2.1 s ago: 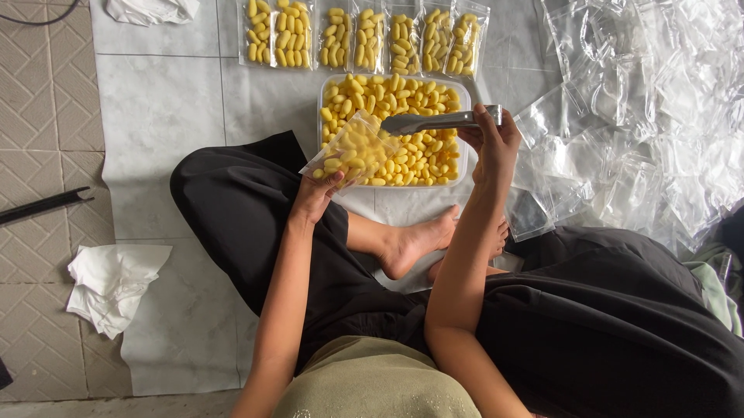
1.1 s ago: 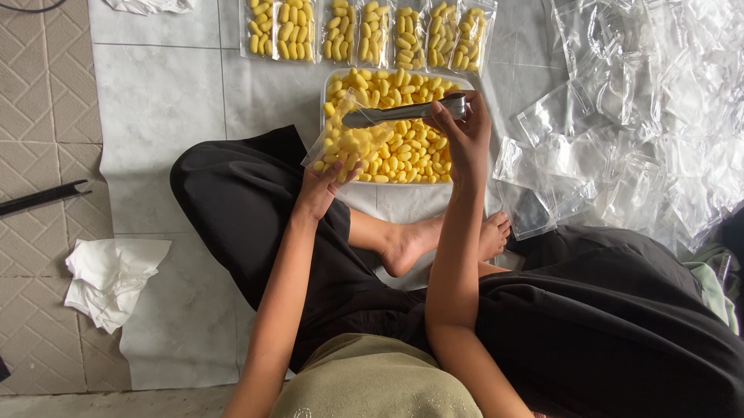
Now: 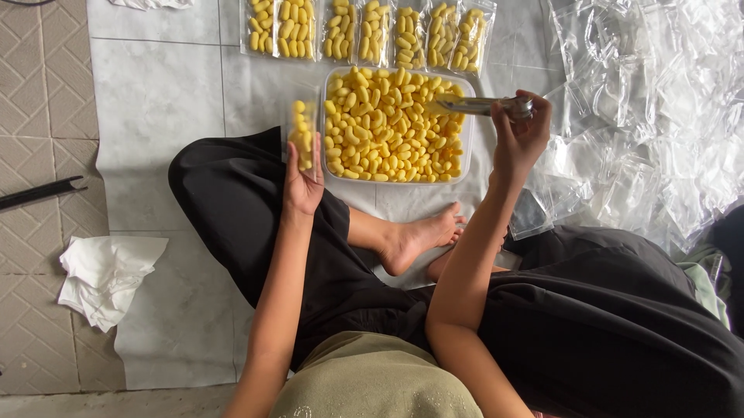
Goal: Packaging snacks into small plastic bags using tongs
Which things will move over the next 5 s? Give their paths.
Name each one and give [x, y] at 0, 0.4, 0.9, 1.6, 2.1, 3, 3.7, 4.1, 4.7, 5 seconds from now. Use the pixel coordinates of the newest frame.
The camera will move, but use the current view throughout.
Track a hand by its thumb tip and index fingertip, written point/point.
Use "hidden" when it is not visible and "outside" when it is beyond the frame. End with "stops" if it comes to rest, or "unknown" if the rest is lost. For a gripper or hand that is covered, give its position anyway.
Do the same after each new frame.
metal tongs: [480, 106] [456, 108] [463, 105] [457, 114] [447, 116] [460, 117] [435, 145] [444, 129] [451, 114] [455, 115]
small clear zip bag of yellow snacks: [302, 128] [314, 123] [319, 126] [349, 143] [325, 132] [348, 145] [360, 160] [352, 150] [335, 134] [336, 134]
left hand: [297, 141]/[307, 130] [314, 147]/[317, 130] [320, 151]/[317, 132] [347, 169]/[341, 144] [325, 153]/[323, 136] [345, 167]/[342, 146] [351, 169]/[347, 157] [346, 163]/[340, 151] [326, 149]/[320, 141] [327, 148]/[321, 140]
right hand: [494, 102]/[518, 96] [468, 105]/[491, 94] [469, 105]/[496, 93] [497, 101]/[512, 93] [459, 107]/[480, 98] [498, 106]/[513, 94] [455, 128]/[467, 113] [470, 113]/[484, 100] [459, 110]/[479, 95] [465, 111]/[484, 100]

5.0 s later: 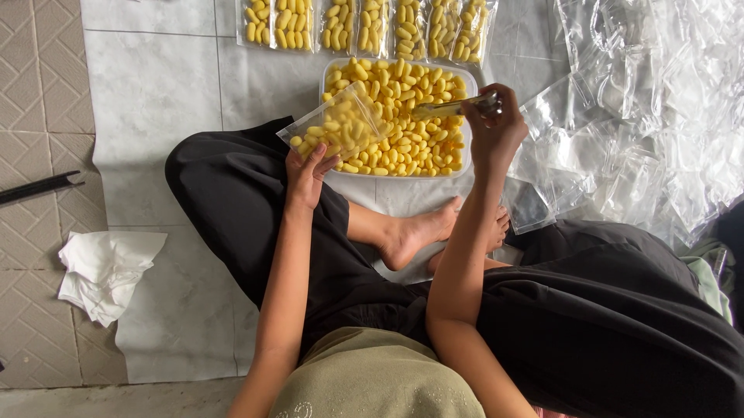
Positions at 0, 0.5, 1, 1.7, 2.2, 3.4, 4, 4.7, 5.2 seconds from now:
metal tongs: [455, 108] [453, 106] [429, 108] [464, 110] [461, 104] [437, 107] [449, 96] [424, 114] [488, 109]
small clear zip bag of yellow snacks: [334, 128] [341, 135] [348, 134] [333, 122] [333, 121] [348, 137] [339, 126] stops
left hand: [324, 142]/[319, 133] [331, 147]/[324, 136] [341, 151]/[337, 134] [323, 144]/[323, 131] [325, 143]/[323, 130] [339, 154]/[340, 140] [338, 154]/[330, 133] [343, 151]/[336, 135] [330, 152]/[316, 139]
right hand: [465, 104]/[484, 92] [490, 94]/[505, 89] [460, 95]/[471, 87] [490, 97]/[506, 94] [482, 95]/[496, 92] [466, 96]/[476, 88] [478, 95]/[492, 89] [421, 90]/[448, 76] [371, 107]/[376, 108]

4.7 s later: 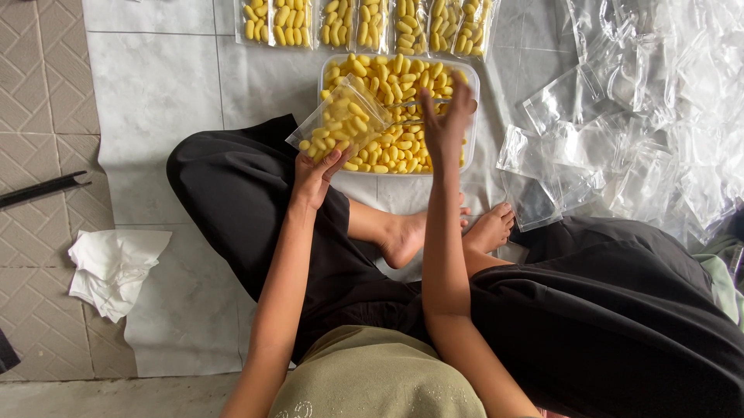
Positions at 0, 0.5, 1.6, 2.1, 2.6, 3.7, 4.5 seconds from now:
metal tongs: [418, 113] [437, 110] stops
small clear zip bag of yellow snacks: [338, 123] [341, 126] [397, 137] [400, 133] [394, 137] [383, 137] [382, 146]
left hand: [342, 149]/[334, 133] [327, 151]/[314, 137] [396, 107]/[388, 105] [394, 105]/[387, 100] [386, 100]/[382, 97] [374, 102]/[369, 107] [358, 103]/[354, 112]
right hand: [420, 86]/[447, 71] [367, 106]/[373, 106] [405, 102]/[405, 100] [404, 99]/[408, 101] [399, 99]/[401, 104] [393, 101]/[384, 99] [360, 126]/[367, 113]

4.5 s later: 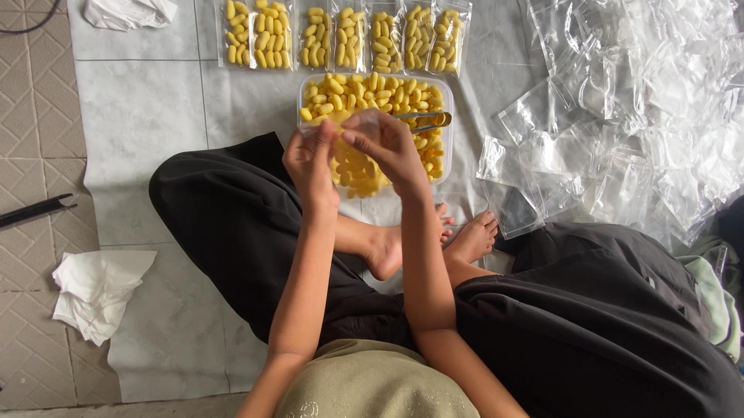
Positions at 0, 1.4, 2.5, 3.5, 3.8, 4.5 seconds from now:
small clear zip bag of yellow snacks: [355, 157] [484, 33] [482, 43] stops
left hand: [331, 118]/[328, 126] [217, 155]/[209, 142] [243, 136]/[243, 133] stops
right hand: [332, 138]/[339, 126] [490, 50]/[521, 13] [511, 65]/[529, 52] [470, 81]/[490, 46] [500, 78]/[541, 55] [578, 91]/[600, 82]

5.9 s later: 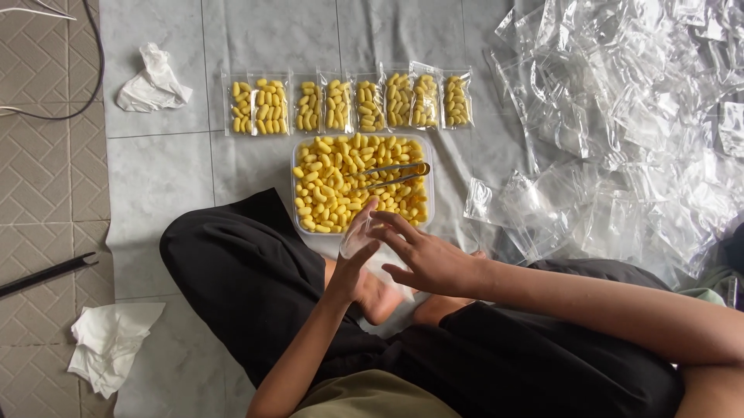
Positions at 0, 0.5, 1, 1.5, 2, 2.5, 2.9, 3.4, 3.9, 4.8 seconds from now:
metal tongs: [394, 174] [394, 174] [394, 174] [394, 174] [399, 185] [405, 174] [400, 193] [393, 225] [400, 209] [425, 201]
small empty clear zip bag: [359, 232] [378, 283] [360, 289] [356, 256] [366, 204] [323, 201] [344, 206] [367, 231] [385, 216] [343, 223]
left hand: [377, 242]/[371, 200] [402, 275]/[406, 250] [367, 254]/[393, 265] [369, 239]/[352, 214] [403, 200]/[376, 172] [361, 199]/[331, 169] [368, 212]/[341, 174] [388, 239]/[376, 196] [388, 230]/[385, 199] [349, 220]/[347, 209]
right hand: [385, 269]/[370, 238] [391, 288]/[390, 267] [384, 260]/[379, 263] [435, 197]/[425, 168] [418, 201]/[418, 177] [447, 179]/[442, 159] [443, 195]/[435, 174] [427, 229]/[421, 207] [411, 213]/[414, 190] [438, 204]/[442, 191]

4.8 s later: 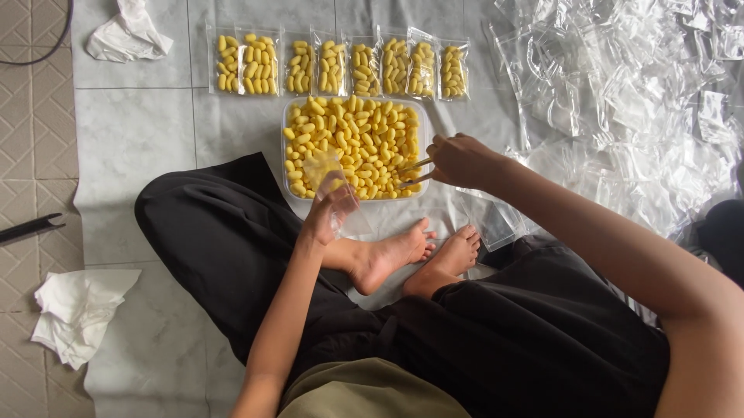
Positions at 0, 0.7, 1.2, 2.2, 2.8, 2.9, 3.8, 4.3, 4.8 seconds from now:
metal tongs: [420, 172] [427, 189] [427, 190] [422, 157] [434, 147] [435, 142] [390, 202] [397, 170] [394, 183]
small empty clear zip bag: [336, 192] [336, 199] [342, 208] [336, 202] [333, 207] [336, 207] [376, 195] [330, 168] [369, 181]
left hand: [343, 188]/[340, 177] [348, 197]/[351, 175] [346, 201]/[358, 179] [314, 192]/[373, 180] [300, 191]/[360, 178] [307, 192]/[360, 175] [389, 218]/[379, 162] [294, 181]/[263, 151] [327, 181]/[336, 165]
right hand: [432, 176]/[437, 163] [439, 193]/[431, 167] [429, 202]/[443, 183] [442, 166]/[439, 150] [452, 157]/[452, 143] [450, 153]/[449, 138] [395, 216]/[400, 194] [411, 185]/[411, 162] [411, 192]/[414, 170]

